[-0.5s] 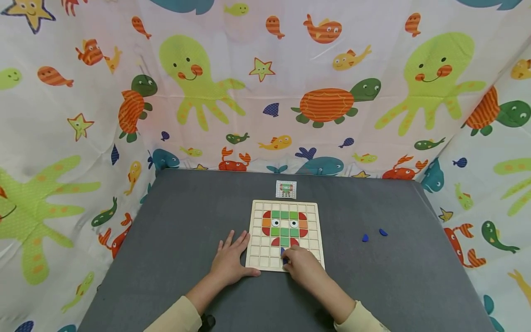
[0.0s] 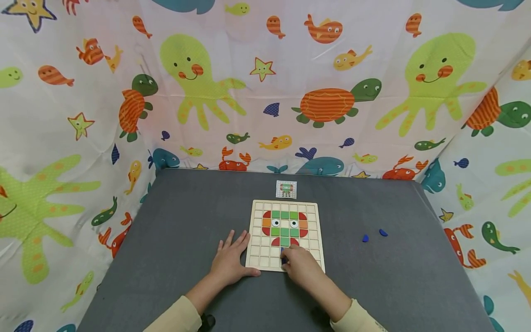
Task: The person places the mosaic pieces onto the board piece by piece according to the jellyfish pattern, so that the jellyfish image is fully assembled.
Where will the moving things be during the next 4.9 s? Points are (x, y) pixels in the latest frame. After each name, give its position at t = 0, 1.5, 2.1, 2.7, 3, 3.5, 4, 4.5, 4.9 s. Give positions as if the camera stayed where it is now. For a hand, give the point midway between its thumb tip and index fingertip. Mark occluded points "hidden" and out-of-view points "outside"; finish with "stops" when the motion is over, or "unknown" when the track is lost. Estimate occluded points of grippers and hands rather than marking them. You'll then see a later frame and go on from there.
blue half-round mosaic piece: (383, 232) (383, 233) (383, 233) (372, 231) (339, 233) (282, 248) (275, 249) stops
right hand: (284, 262) (379, 233) (380, 232) (370, 230) (335, 232) (282, 248) (274, 251) (273, 251) (296, 237)

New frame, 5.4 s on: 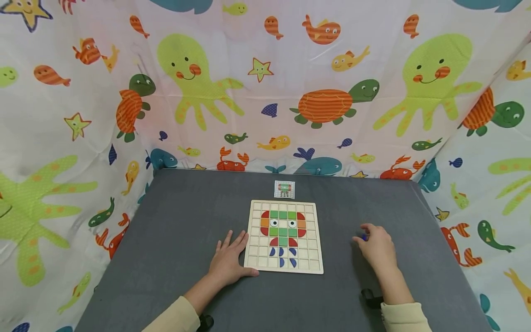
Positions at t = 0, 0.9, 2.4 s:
blue half-round mosaic piece: (364, 238) (348, 239) (272, 260)
right hand: (356, 232) (346, 237) (271, 262)

